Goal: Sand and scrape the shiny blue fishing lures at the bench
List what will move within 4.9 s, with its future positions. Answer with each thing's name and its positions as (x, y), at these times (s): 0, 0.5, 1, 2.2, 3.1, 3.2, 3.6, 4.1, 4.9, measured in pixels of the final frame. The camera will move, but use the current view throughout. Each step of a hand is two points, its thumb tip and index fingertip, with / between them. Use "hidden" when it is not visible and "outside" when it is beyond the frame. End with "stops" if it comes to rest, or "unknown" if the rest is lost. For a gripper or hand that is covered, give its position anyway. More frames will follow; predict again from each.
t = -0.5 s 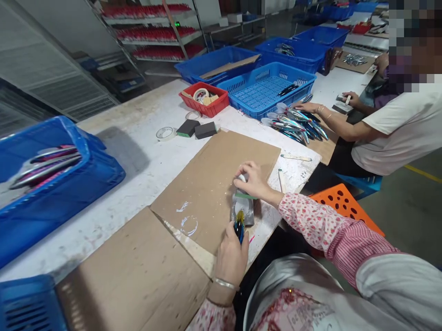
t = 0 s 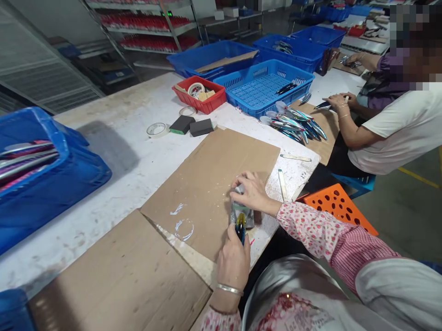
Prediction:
worn gray and green sanding sponge: (240, 195) (237, 183) (237, 192) (243, 193) (233, 193) (230, 192) (217, 188) (254, 184) (240, 196)
right hand: (232, 193)/(235, 188) (228, 191)/(230, 185) (226, 196)/(229, 190) (231, 198)/(232, 192) (227, 199)/(228, 193) (225, 200)/(225, 194) (213, 198)/(213, 192) (248, 179)/(249, 175) (234, 199)/(235, 192)

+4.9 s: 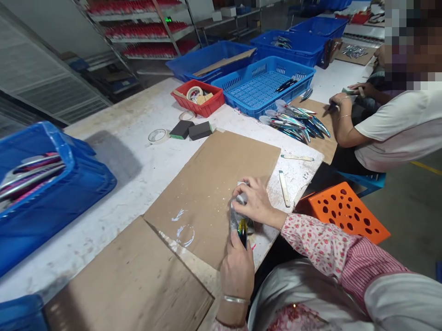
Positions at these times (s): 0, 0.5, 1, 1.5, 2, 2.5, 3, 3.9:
shiny blue fishing lure: (242, 235) (242, 235) (241, 235) (234, 240) (236, 241) (238, 238) stops
worn gray and green sanding sponge: (241, 199) (239, 198) (240, 186) (259, 186) (259, 182) stops
cream-handled scraper knife: (285, 188) (285, 188) (285, 188) (285, 188) (285, 188) (285, 190) (272, 204) (261, 197)
right hand: (234, 203)/(235, 196) (231, 200)/(232, 195) (236, 186)/(238, 182) (251, 186)/(252, 182) (238, 222)/(243, 209) (282, 186)/(283, 180) (271, 207)/(264, 198) (246, 207)/(248, 207)

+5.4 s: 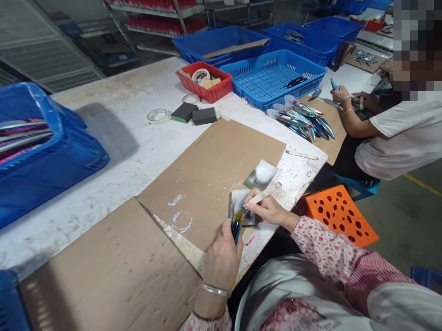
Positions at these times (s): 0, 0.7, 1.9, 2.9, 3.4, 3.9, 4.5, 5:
worn gray and green sanding sponge: (261, 176) (261, 176) (261, 176) (254, 176) (247, 185) (248, 203) (246, 203) (247, 174)
cream-handled scraper knife: (262, 195) (262, 195) (269, 195) (279, 184) stops
right hand: (246, 206)/(247, 207) (246, 203)/(248, 204) (247, 204)/(250, 205) (250, 186)/(246, 163) (240, 193)/(240, 186) (242, 201)/(238, 194) (239, 198)/(236, 191) (239, 185)/(238, 178)

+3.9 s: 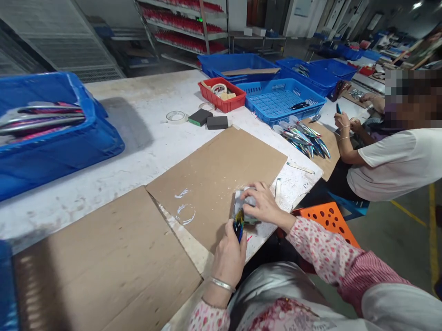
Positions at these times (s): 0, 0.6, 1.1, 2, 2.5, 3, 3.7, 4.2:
shiny blue fishing lure: (238, 227) (237, 230) (237, 225) (228, 226) (226, 227) (235, 225) (239, 225) (239, 225)
worn gray and green sanding sponge: (249, 204) (247, 204) (252, 177) (251, 188) (227, 191) (255, 177) (250, 196) (256, 182)
left hand: (243, 232)/(234, 221) (241, 232)/(234, 221) (240, 232)/(231, 221) (223, 233)/(222, 227) (223, 233)/(221, 227) (235, 232)/(231, 215) stops
right hand: (243, 201)/(240, 195) (241, 199)/(238, 192) (242, 187)/(242, 180) (236, 199)/(234, 192) (225, 205)/(223, 197) (244, 183)/(244, 176) (242, 194)/(242, 188) (245, 191)/(245, 186)

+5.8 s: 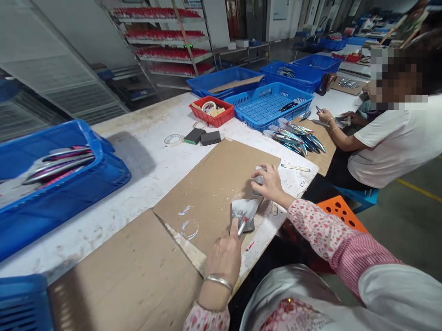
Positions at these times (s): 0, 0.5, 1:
worn gray and green sanding sponge: (259, 180) (234, 195) (246, 187)
right hand: (253, 183)/(252, 177) (234, 203)/(231, 198) (237, 200)/(235, 195)

